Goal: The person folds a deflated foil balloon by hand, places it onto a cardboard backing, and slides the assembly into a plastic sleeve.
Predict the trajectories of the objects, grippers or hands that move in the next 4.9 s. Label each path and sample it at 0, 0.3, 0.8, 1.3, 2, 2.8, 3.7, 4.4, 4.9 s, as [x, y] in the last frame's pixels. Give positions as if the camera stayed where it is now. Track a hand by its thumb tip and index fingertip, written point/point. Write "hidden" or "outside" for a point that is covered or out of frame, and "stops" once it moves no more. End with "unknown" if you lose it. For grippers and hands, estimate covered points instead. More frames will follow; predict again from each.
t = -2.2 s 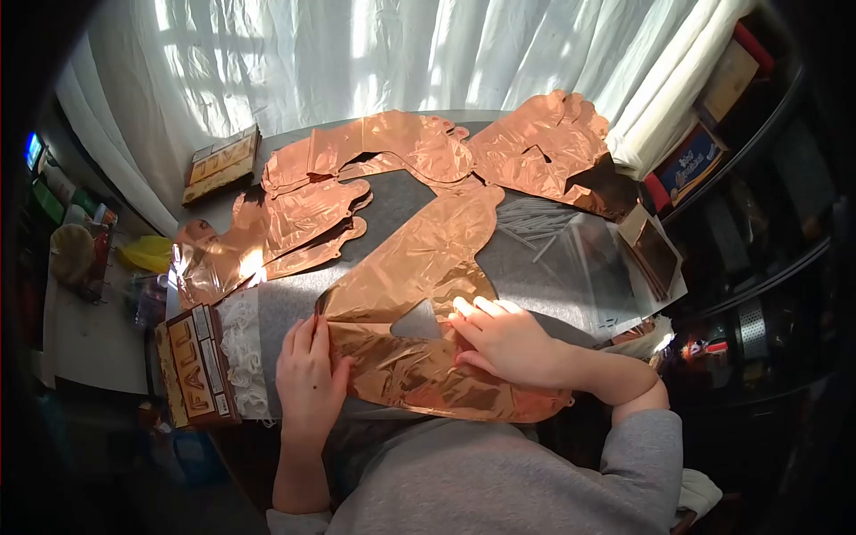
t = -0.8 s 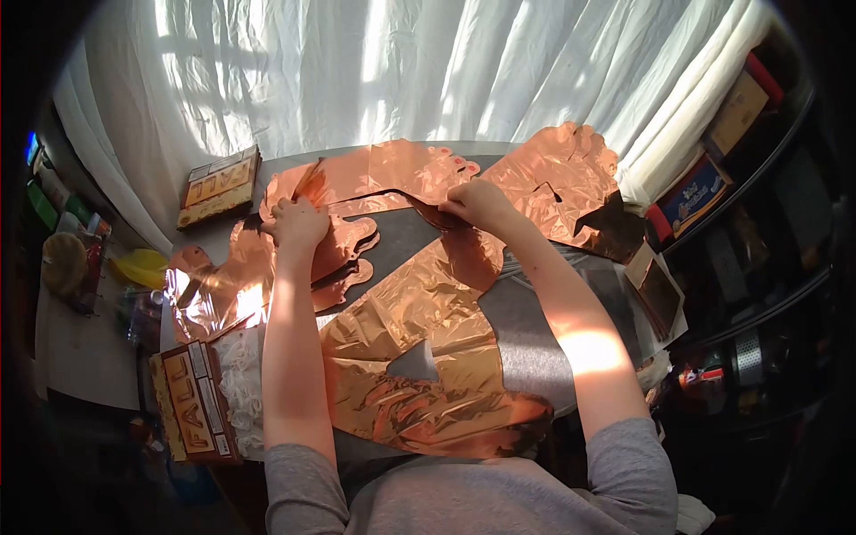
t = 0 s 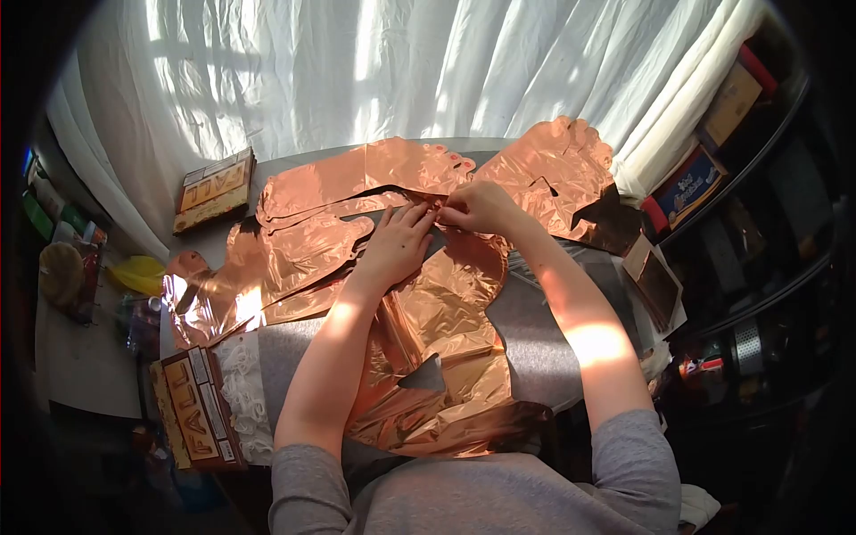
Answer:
copper foil letter L balloon: [381, 167] [381, 166] [376, 150] [390, 128] [404, 96] [512, 391] [611, 432] [714, 511] [455, 397]
left hand: [429, 238]/[432, 212] [429, 238]/[430, 212] [429, 239]/[431, 213] [383, 205]/[378, 164] [375, 213]/[361, 186] [429, 285]/[415, 264] [442, 287]/[424, 270] [408, 371]/[421, 343] [388, 417]/[401, 383]
right hand: [451, 209]/[451, 208] [449, 209]/[452, 203] [443, 108]/[452, 106] [423, 93]/[429, 89] [508, 68]/[512, 64] [680, 360]/[690, 359] [644, 393]/[654, 391] [676, 351]/[692, 349] [534, 380]/[523, 348]

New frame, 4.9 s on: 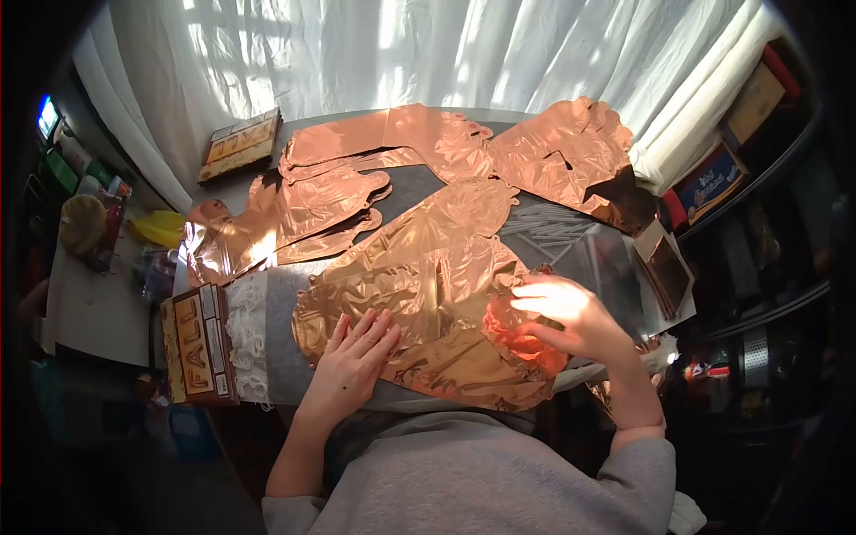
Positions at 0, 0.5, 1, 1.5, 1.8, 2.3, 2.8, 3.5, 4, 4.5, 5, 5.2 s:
copper foil letter L balloon: [428, 308] [356, 320] [310, 348] stops
copper foil letter F balloon: [284, 214] [284, 214] [284, 214] [284, 214] [284, 214] [274, 220] [260, 217] [356, 238] [392, 350] [428, 442] [454, 426] [464, 389]
left hand: [381, 362]/[397, 327] [376, 368]/[387, 339] [369, 377]/[379, 351] [321, 372]/[320, 361] [316, 367]/[315, 359] [282, 366]/[280, 354] [282, 253]/[270, 240] [315, 281]/[326, 261] unknown
right hand: [527, 336]/[518, 302] [431, 282]/[420, 246] [449, 320]/[431, 286] [450, 323]/[430, 287] [441, 300]/[419, 266] [292, 239]/[296, 234] [275, 226]/[283, 216] [461, 279]/[444, 283] [477, 401]/[476, 337] [507, 383]/[475, 355] [492, 394]/[446, 343] [542, 337]/[533, 274]

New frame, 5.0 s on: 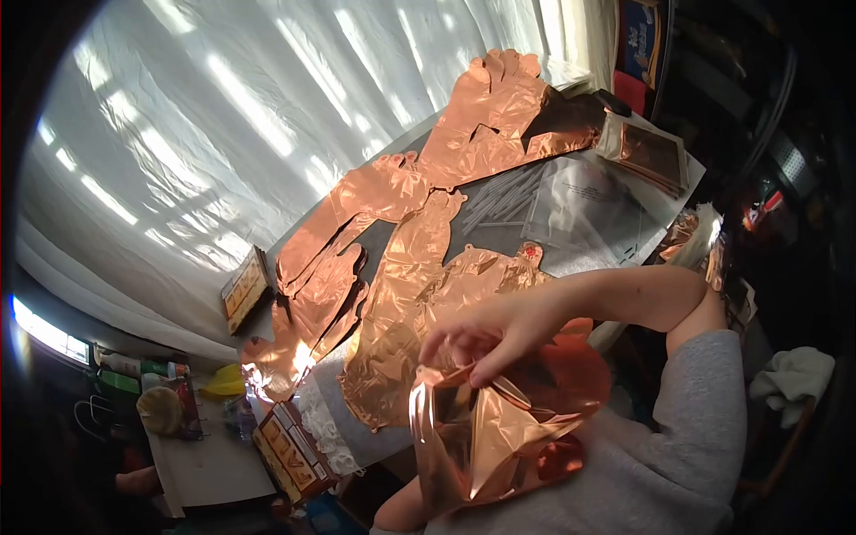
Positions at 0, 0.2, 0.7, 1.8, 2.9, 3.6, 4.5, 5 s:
copper foil letter A balloon: [395, 297] [395, 297] [395, 297] [395, 297] [395, 297] [403, 276] [422, 318] [415, 316]
copper foil letter F balloon: [502, 421] [489, 381] [464, 351] [457, 343] [448, 344] [458, 330] hidden hidden
left hand: [366, 445]/[409, 405] [372, 454]/[420, 417] [373, 465]/[361, 455] [350, 419]/[333, 417] [379, 400]/[374, 380] [381, 401]/[375, 380] [382, 401]/[373, 380] [403, 407]/[376, 381]
right hand: [474, 390]/[423, 364] [496, 319]/[463, 269] [510, 278]/[499, 241] [499, 276]/[477, 263] [492, 279]/[476, 259] [562, 355]/[548, 353] [468, 272]/[458, 269] [459, 323]/[429, 286]

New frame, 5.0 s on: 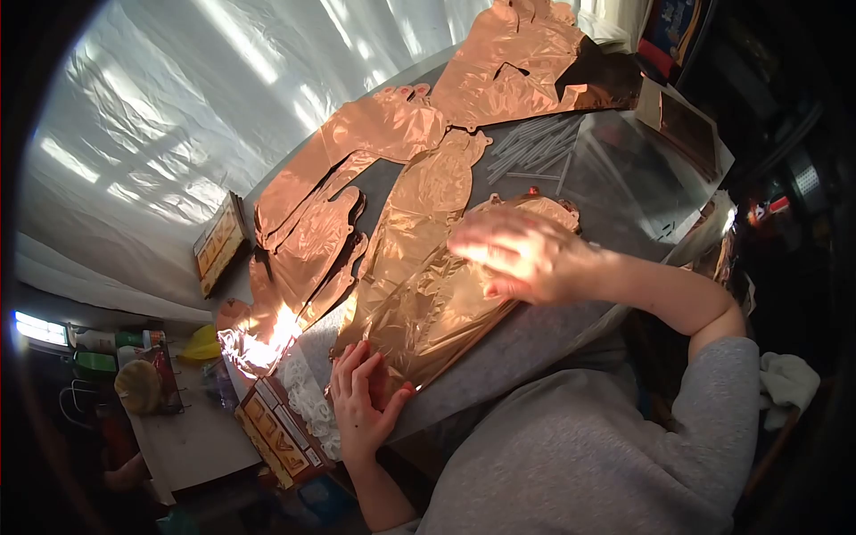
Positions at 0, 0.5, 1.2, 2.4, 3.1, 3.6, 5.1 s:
copper foil letter A balloon: [428, 281] [434, 279] [423, 273] [423, 273] [423, 272] [435, 293] [446, 292]
left hand: [409, 390]/[377, 358] [405, 390]/[375, 358] [482, 369]/[455, 320] [486, 358]/[452, 308] unknown
right hand: [486, 293]/[454, 246] [506, 320]/[480, 261] [506, 300]/[481, 257] [551, 275]/[533, 222] [428, 188]/[419, 184] [498, 283]/[467, 253] [499, 306]/[478, 268]

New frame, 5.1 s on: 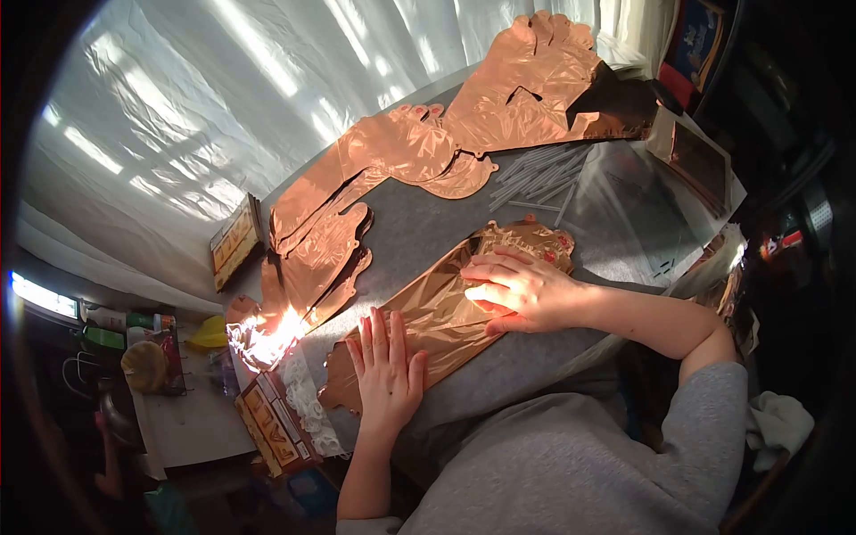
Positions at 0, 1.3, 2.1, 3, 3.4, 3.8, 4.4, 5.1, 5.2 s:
FALL printed cardboard backing: [276, 424] [276, 424] [276, 424] [276, 424] [276, 424] [276, 424] [275, 422] [243, 434] [222, 431]
left hand: [421, 353]/[392, 314] [423, 354]/[395, 315] [422, 354]/[392, 314] [287, 412]/[273, 393] [405, 364]/[362, 326] [415, 365]/[366, 327] [296, 466]/[272, 456] [246, 472]/[241, 471] [242, 468]/[235, 467]
right hand: [488, 330]/[471, 293] [429, 344]/[413, 283] [462, 332]/[449, 263] unknown

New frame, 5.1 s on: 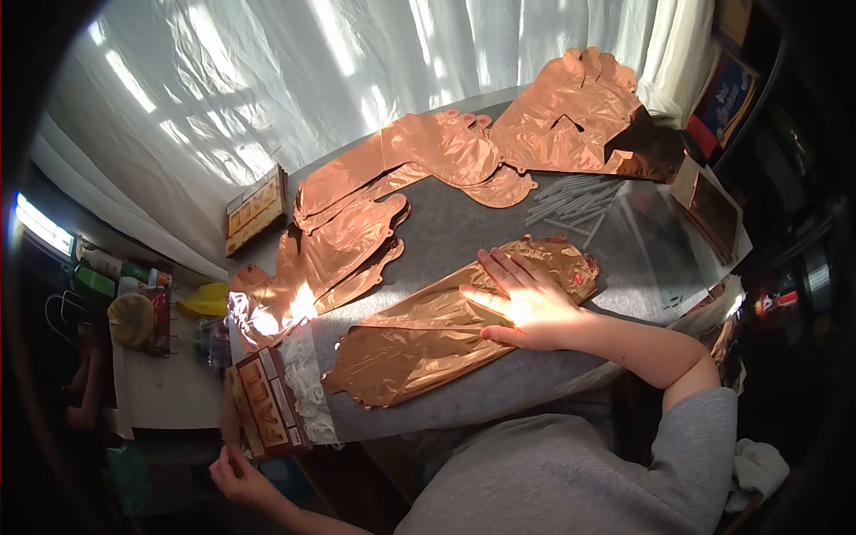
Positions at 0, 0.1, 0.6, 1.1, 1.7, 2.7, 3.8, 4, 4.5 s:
copper foil letter A balloon: [455, 321] [455, 321] [455, 321] [455, 321] [455, 321] [517, 293] [549, 296] [547, 295] [474, 355]
FALL printed cardboard backing: [231, 408] [211, 401] [440, 333] [434, 328] [430, 329] [432, 332] [458, 344] stops
left hand: [229, 448]/[224, 447] [227, 443]/[219, 441] [447, 403]/[457, 377] [438, 368]/[438, 325] [442, 372]/[434, 320] [428, 376]/[419, 323] [464, 390]/[451, 336] [464, 389]/[451, 334] [452, 400]/[450, 348]

